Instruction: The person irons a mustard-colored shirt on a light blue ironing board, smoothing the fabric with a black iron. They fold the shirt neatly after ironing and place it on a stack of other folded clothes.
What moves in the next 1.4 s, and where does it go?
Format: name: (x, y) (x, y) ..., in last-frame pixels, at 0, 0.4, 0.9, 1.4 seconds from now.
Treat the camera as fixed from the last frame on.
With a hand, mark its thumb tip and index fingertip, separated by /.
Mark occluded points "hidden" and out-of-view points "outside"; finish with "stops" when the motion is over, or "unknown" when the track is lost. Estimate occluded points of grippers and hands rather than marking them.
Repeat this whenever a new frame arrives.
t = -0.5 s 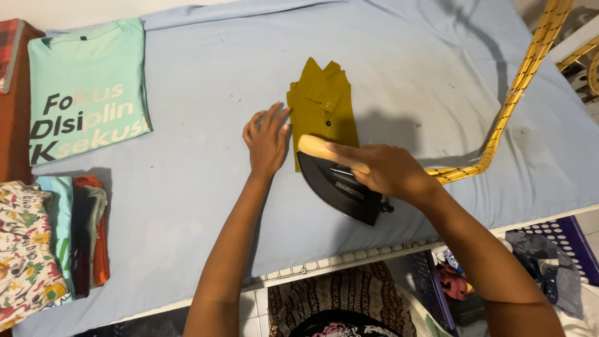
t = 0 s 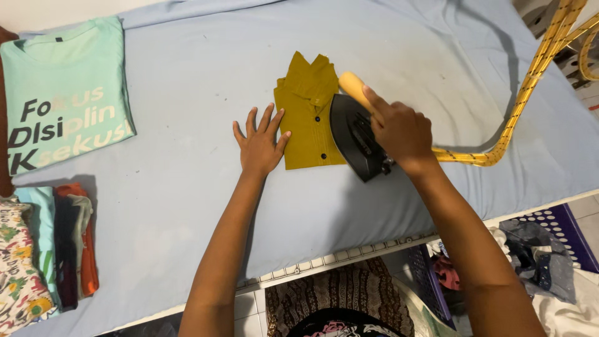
black iron with wooden handle: (360, 133) (360, 106) (431, 139) (444, 135)
left hand: (289, 132)/(281, 110) (287, 133)/(280, 111) (289, 135)/(263, 112) (298, 137)/(284, 129)
right hand: (377, 117)/(369, 88) (376, 93)/(370, 59) (447, 130)/(452, 92) (342, 127)/(346, 101)

